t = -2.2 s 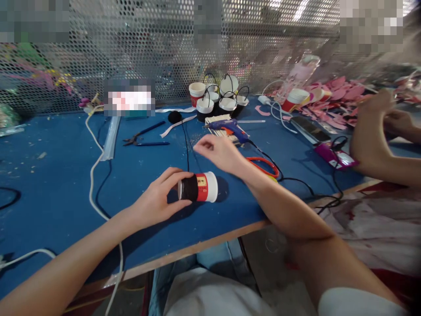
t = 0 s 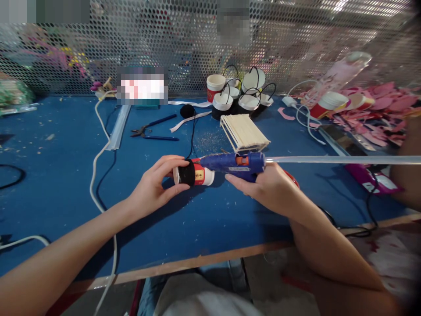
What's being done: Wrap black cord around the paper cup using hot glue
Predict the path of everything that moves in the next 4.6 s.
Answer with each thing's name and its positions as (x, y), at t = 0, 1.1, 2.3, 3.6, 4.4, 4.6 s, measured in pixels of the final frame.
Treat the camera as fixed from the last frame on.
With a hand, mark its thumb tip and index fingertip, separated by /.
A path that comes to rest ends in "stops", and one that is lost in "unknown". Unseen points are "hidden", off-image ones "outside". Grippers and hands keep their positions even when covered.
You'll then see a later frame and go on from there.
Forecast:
blue hot glue gun: (237, 164) (238, 170) (241, 166) (238, 176) (241, 158) (249, 133)
left hand: (186, 186)/(189, 165) (186, 179)/(183, 163) (188, 190)/(191, 171) (186, 176)/(182, 163) (188, 191)/(191, 170) (188, 191)/(191, 170)
right hand: (230, 175)/(229, 176) (234, 185)/(231, 182) (238, 177)/(236, 183) (238, 184)/(234, 187) (232, 171)/(237, 174) (243, 147)/(247, 142)

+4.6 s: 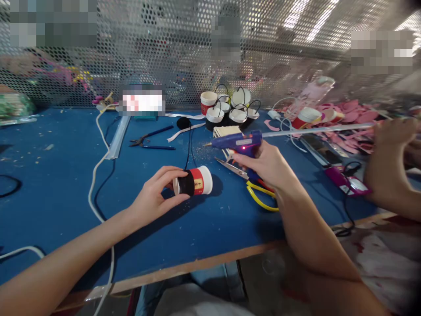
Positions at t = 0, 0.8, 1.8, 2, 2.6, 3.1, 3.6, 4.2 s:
red and white paper cup wrapped in black cord: (193, 182) (197, 190) (203, 198) (203, 199) (202, 198) (204, 198) (204, 197) (209, 210)
black cord with ball: (189, 145) (190, 149) (202, 150) (200, 152) (197, 151) (197, 152) (197, 152) (195, 157)
left hand: (185, 196)/(188, 176) (189, 204)/(193, 184) (192, 208)/(195, 186) (192, 209)/(198, 187) (192, 201)/(191, 183) (193, 211)/(195, 186) (192, 212)/(197, 188) (196, 222)/(208, 194)
right hand: (233, 155)/(237, 151) (193, 162)/(192, 175) (200, 166)/(204, 172) (197, 169)/(202, 176) (195, 175)/(202, 182) (197, 174)/(203, 180) (197, 174)/(204, 181) (194, 177)/(199, 181)

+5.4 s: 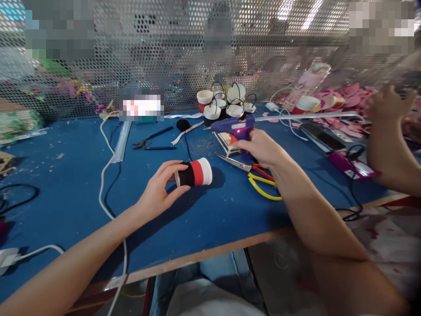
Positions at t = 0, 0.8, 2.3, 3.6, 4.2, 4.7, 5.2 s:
red and white paper cup wrapped in black cord: (194, 173) (188, 170) (186, 168) (192, 173) (187, 169) (185, 169) (190, 171)
blue hot glue gun: (235, 127) (218, 156) (221, 162) (222, 160) (224, 163) (224, 165) hidden
left hand: (186, 187)/(187, 168) (180, 181)/(183, 168) (183, 179)/(178, 163) (186, 187)/(187, 172) (183, 179)/(178, 163) (181, 174)/(176, 163) (185, 185)/(182, 165)
right hand: (231, 144)/(233, 141) (216, 168)/(218, 169) (219, 172)/(219, 173) (222, 169)/(221, 172) (222, 172)/(221, 176) (223, 176)/(221, 176) unknown

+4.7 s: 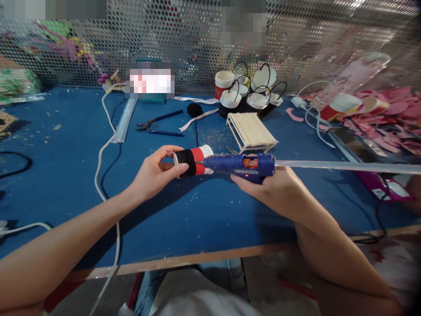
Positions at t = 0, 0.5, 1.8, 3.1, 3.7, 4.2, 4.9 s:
red and white paper cup wrapped in black cord: (193, 162) (198, 164) (209, 181) (214, 197) (213, 192) (212, 190) (219, 201)
blue hot glue gun: (243, 164) hidden (260, 127) stops
black cord with ball: (197, 132) (197, 132) (197, 132) (214, 138) (210, 141) (209, 140) (205, 142)
left hand: (188, 166)/(183, 152) (191, 180)/(191, 157) (197, 196)/(203, 175) (201, 208)/(207, 182) (202, 208)/(207, 177) (201, 204)/(204, 177) (202, 211)/(216, 188)

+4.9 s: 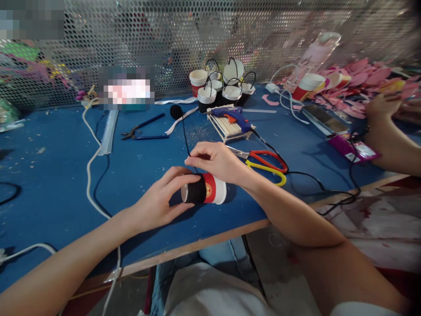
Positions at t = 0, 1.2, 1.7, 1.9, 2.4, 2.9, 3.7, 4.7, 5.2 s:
red and white paper cup wrapped in black cord: (205, 190) (190, 171) (184, 162) stops
blue hot glue gun: (233, 117) (232, 104) (220, 138) (221, 143) (219, 149) (220, 151) (220, 153) stops
left hand: (193, 201)/(200, 178) (183, 182)/(187, 163) (177, 175)/(180, 159) (176, 175)/(181, 160) (177, 175)/(179, 158) stops
right hand: (186, 160)/(193, 166) (236, 120)/(241, 109) (215, 153)/(216, 150) (215, 155)/(212, 151) (216, 160)/(215, 160) (216, 161)/(217, 162) (217, 162)/(217, 162) (218, 165)/(219, 166) (220, 164)/(219, 165)

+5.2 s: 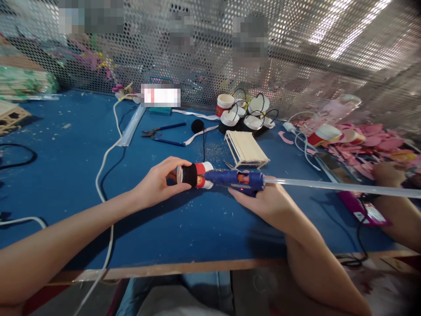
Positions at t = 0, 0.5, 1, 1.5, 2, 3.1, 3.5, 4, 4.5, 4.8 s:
red and white paper cup wrapped in black cord: (195, 176) (201, 183) (201, 179) (202, 181) (206, 190) (209, 200) (207, 197) stops
blue hot glue gun: (237, 180) (238, 175) (260, 145) (246, 143) (256, 150) stops
black cord with ball: (204, 145) (204, 145) (204, 145) (204, 145) (203, 150) (213, 151) (211, 151) (209, 152) stops
left hand: (190, 186)/(193, 167) (191, 194)/(199, 177) (192, 193)/(197, 171) (193, 194)/(198, 173) (193, 201)/(204, 188) (196, 212)/(206, 187) (197, 214)/(204, 182) (198, 207)/(199, 182) (197, 210)/(204, 184) (197, 209)/(205, 182)
right hand: (233, 188)/(232, 188) (232, 183)/(231, 183) (250, 157)/(254, 150) (250, 145)/(255, 152) (206, 163)/(203, 182) (211, 165)/(213, 174) (207, 168)/(214, 179) (205, 172)/(210, 181) stops

